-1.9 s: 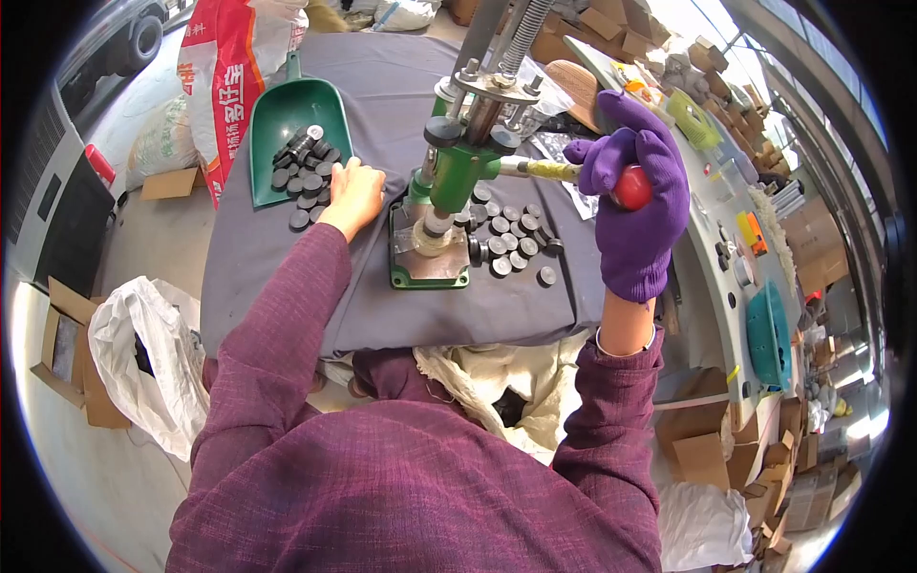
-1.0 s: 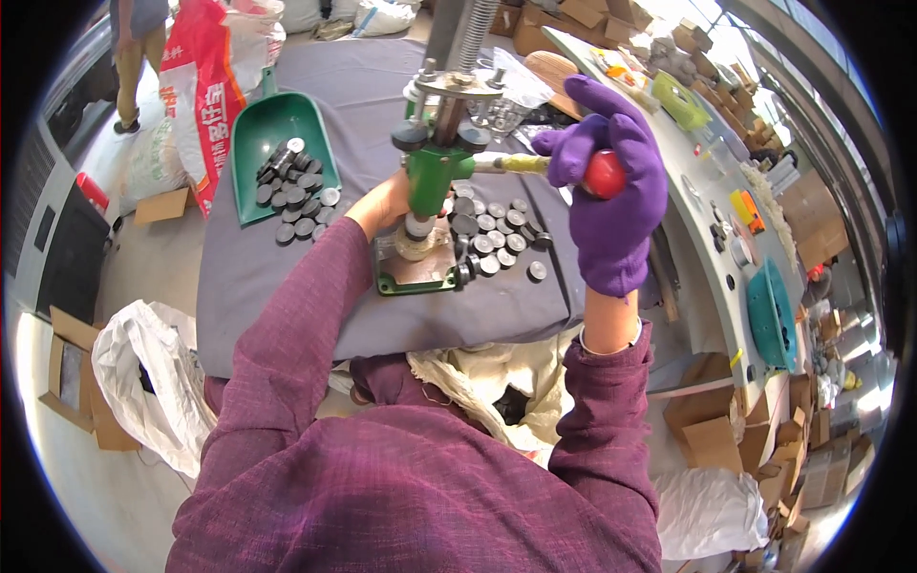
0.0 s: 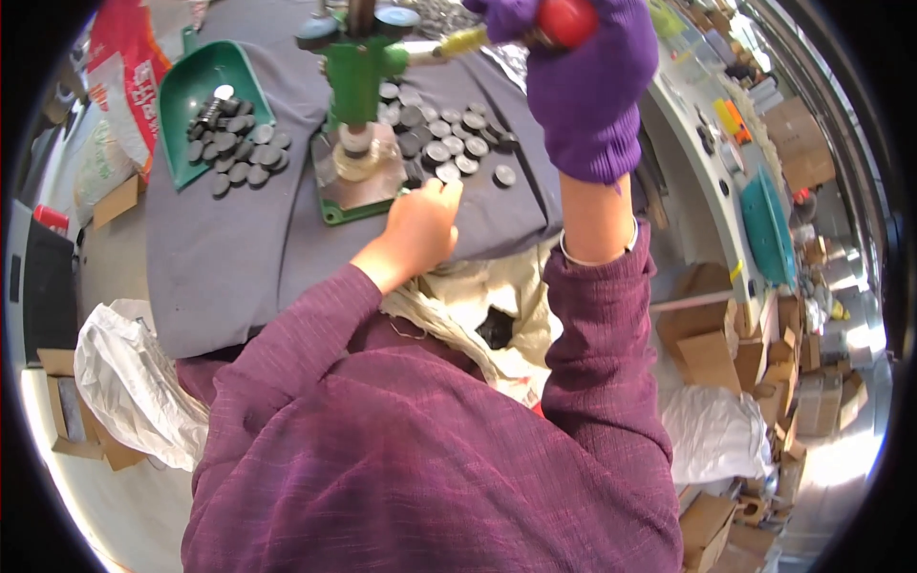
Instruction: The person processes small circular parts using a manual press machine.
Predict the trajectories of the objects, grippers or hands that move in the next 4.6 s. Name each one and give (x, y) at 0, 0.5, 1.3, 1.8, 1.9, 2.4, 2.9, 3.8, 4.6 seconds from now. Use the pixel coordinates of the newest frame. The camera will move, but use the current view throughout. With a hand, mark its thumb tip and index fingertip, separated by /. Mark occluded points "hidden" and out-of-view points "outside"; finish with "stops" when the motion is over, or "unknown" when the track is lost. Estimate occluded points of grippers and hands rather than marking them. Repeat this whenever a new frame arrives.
press lever with red ball knob: (480, 37) (497, 42) (484, 37) (476, 34) (477, 31) (500, 51) (481, 36) (466, 128) (482, 40)
small dark round cap: hidden hidden hidden hidden hidden hidden (340, 168) (355, 155) hidden
left hand: (449, 228)/(455, 192) (462, 264)/(477, 237) (311, 154)/(303, 138) (227, 169)/(225, 155) (238, 181)/(234, 170) (299, 219)/(290, 196) (348, 182)/(327, 129) (374, 159)/(329, 105) (290, 208)/(288, 186)

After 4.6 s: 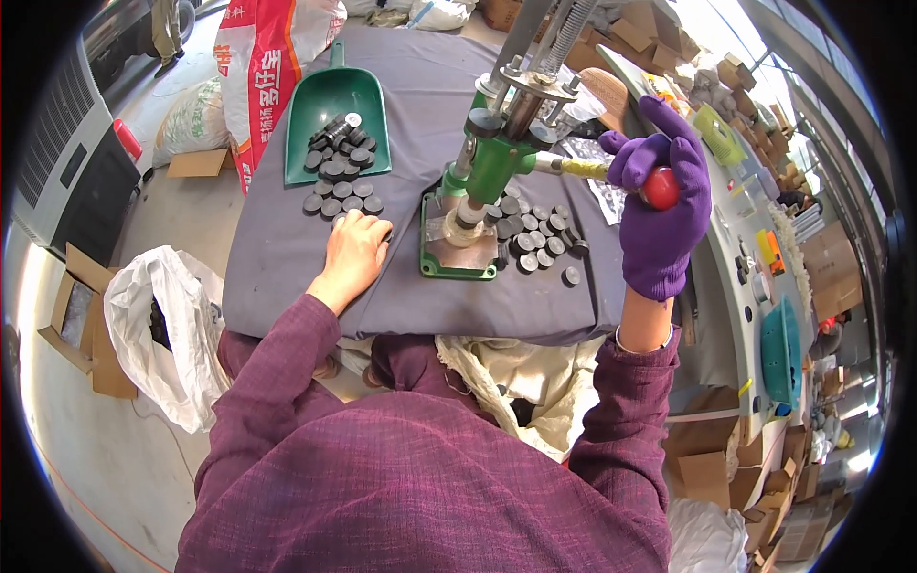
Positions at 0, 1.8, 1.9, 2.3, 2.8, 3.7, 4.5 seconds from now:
press lever with red ball knob: (595, 170) (596, 168) (596, 167) (593, 165) (585, 187) (579, 194) (589, 180)
small dark round cap: (338, 221) (351, 224) (353, 225) (447, 226) (455, 220) hidden hidden
small dark round cap: (372, 205) (372, 205) (372, 205) (372, 205) (372, 205) hidden (451, 220)
left hand: (381, 245)/(386, 226) (353, 239)/(353, 222) (354, 238)/(354, 219) (446, 240)/(442, 192) (463, 231)/(445, 174) (389, 231)/(394, 218) (459, 232)/(445, 177)
right hand: (684, 154)/(642, 103) (687, 144)/(639, 98) (688, 142)/(639, 95) (689, 140)/(639, 92) (674, 214)/(637, 155) (651, 218)/(620, 173) (680, 180)/(637, 128)

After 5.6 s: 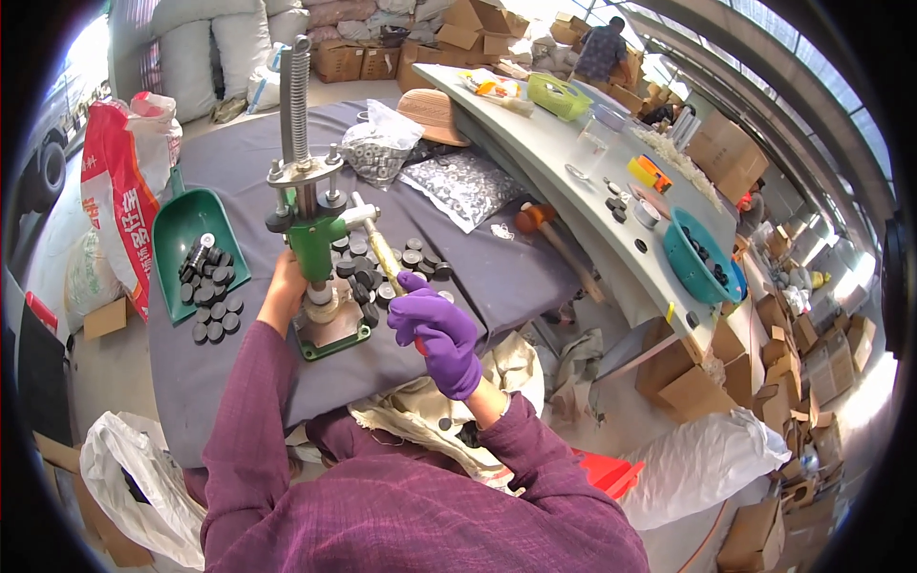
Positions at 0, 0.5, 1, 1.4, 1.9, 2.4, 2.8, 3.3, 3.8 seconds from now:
press lever with red ball knob: (390, 265) (386, 265) (379, 250) (369, 229) stops
left hand: (310, 249)/(321, 250) (269, 300)/(275, 285) (188, 314)/(175, 291) (213, 326)/(198, 307) (207, 339)/(201, 316) (217, 342)/(209, 318) (220, 340)/(210, 319) (213, 336)/(197, 311) (208, 337)/(194, 317)
right hand: (418, 328)/(394, 303) (409, 329)/(387, 301) (391, 276)/(364, 251) (395, 228)/(365, 207) (415, 219)/(372, 196) (437, 193)/(389, 180) (446, 192)/(397, 175) (438, 187)/(387, 169) (420, 185)/(373, 172)

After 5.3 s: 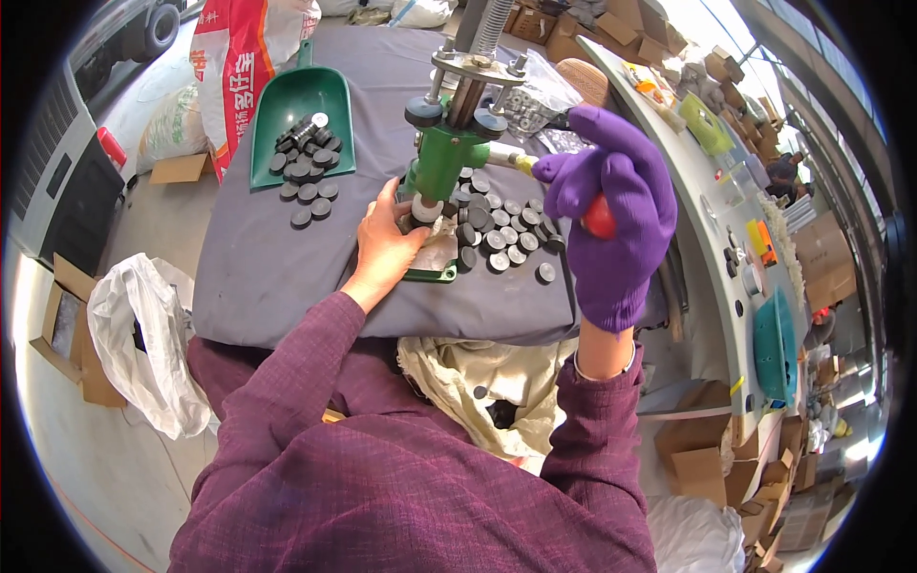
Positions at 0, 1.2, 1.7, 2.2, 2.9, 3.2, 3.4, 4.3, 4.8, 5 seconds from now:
press lever with red ball knob: (536, 169) (543, 166) (529, 173) (516, 217) (541, 170) (531, 172) (526, 181) (528, 182) (529, 171) (531, 172)
small dark round cap: (321, 208) hidden (417, 222) hidden hidden hidden hidden hidden hidden hidden
small dark round cap: (301, 218) (301, 218) (301, 218) (336, 221) (395, 227) (411, 219) (411, 217) hidden hidden hidden
small dark round cap: (328, 191) (328, 191) (328, 191) (328, 191) (328, 191) (328, 191) (328, 191) (337, 216) (404, 229) (415, 223)
left hand: (424, 232)/(395, 180) (364, 233)/(351, 191) (431, 232)/(396, 173) (355, 218)/(354, 192) (401, 239)/(390, 185) (424, 233)/(402, 170) (431, 228)/(405, 167) (340, 226)/(339, 205) (406, 242)/(400, 192) (420, 236)/(405, 182)
right hand: (614, 166)/(582, 119) (630, 148)/(584, 102) (618, 196)/(582, 147) (524, 305)/(503, 281) (632, 168)/(586, 115) (622, 190)/(580, 136) (602, 231)/(569, 181) (593, 228)/(562, 180) (622, 187)/(579, 136) (626, 190)/(582, 138)

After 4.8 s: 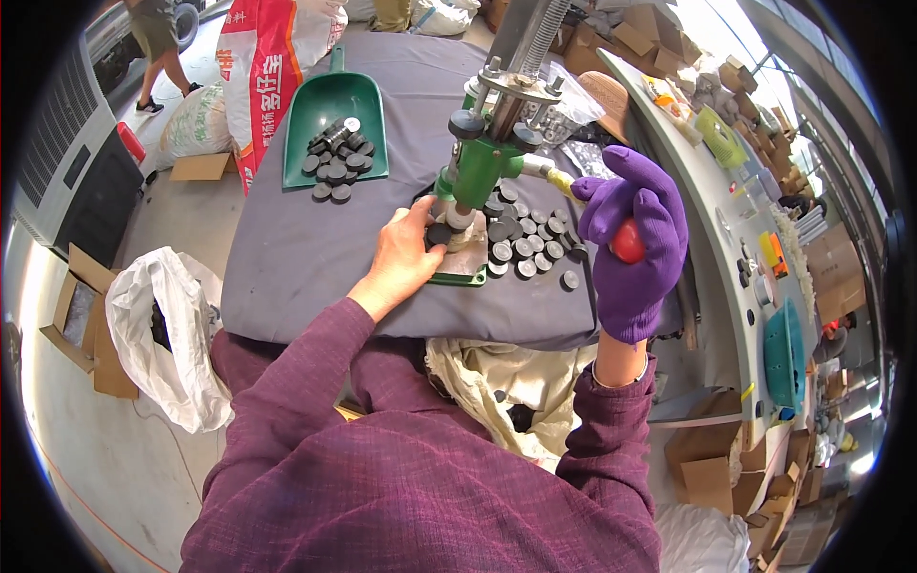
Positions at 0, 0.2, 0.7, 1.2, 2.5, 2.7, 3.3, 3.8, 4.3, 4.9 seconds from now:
press lever with red ball knob: (567, 183) (569, 184) (559, 224) (552, 215) (548, 213) (560, 231) (570, 179) (574, 169) stops
small dark round cap: (438, 233) (450, 227) (449, 223) (418, 219) (452, 229) (457, 231) hidden hidden hidden hidden
left hand: (438, 246)/(433, 197) (451, 241)/(439, 188) (453, 236)/(439, 188) (421, 234)/(419, 198) (451, 234)/(431, 186) (467, 244)/(445, 192) (357, 206)/(353, 181) (345, 173)/(329, 157) (364, 197)/(353, 178) (344, 195)/(340, 182)
right hand: (650, 200)/(613, 153) (652, 203)/(614, 155) (567, 312)/(551, 292) (562, 300)/(544, 272) (569, 287)/(555, 260) (566, 311)/(557, 294) (661, 197)/(620, 153) (673, 173)/(627, 131) (674, 173)/(628, 126) (682, 172)/(633, 133)

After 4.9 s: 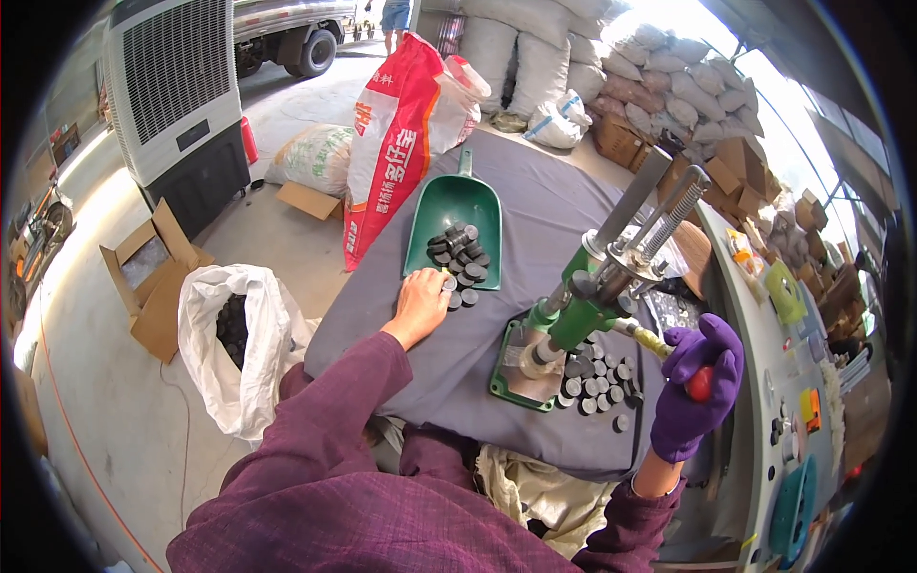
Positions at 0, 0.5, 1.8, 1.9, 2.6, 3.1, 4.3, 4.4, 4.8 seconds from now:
small dark round cap: hidden hidden (515, 353) (515, 353) (458, 388) (463, 383) (528, 352) stops
left hand: (447, 294)/(446, 281) (442, 322)/(449, 310) (521, 365)/(526, 316) (519, 364)/(525, 317) (452, 400)/(470, 374) (461, 396)/(469, 372) (536, 367)/(535, 340) stops
right hand: (733, 359)/(705, 321) (729, 360)/(706, 316) (733, 358)/(706, 308) (733, 358)/(706, 308) (746, 362)/(716, 304) (744, 368)/(715, 306) (716, 405)/(686, 360) stops

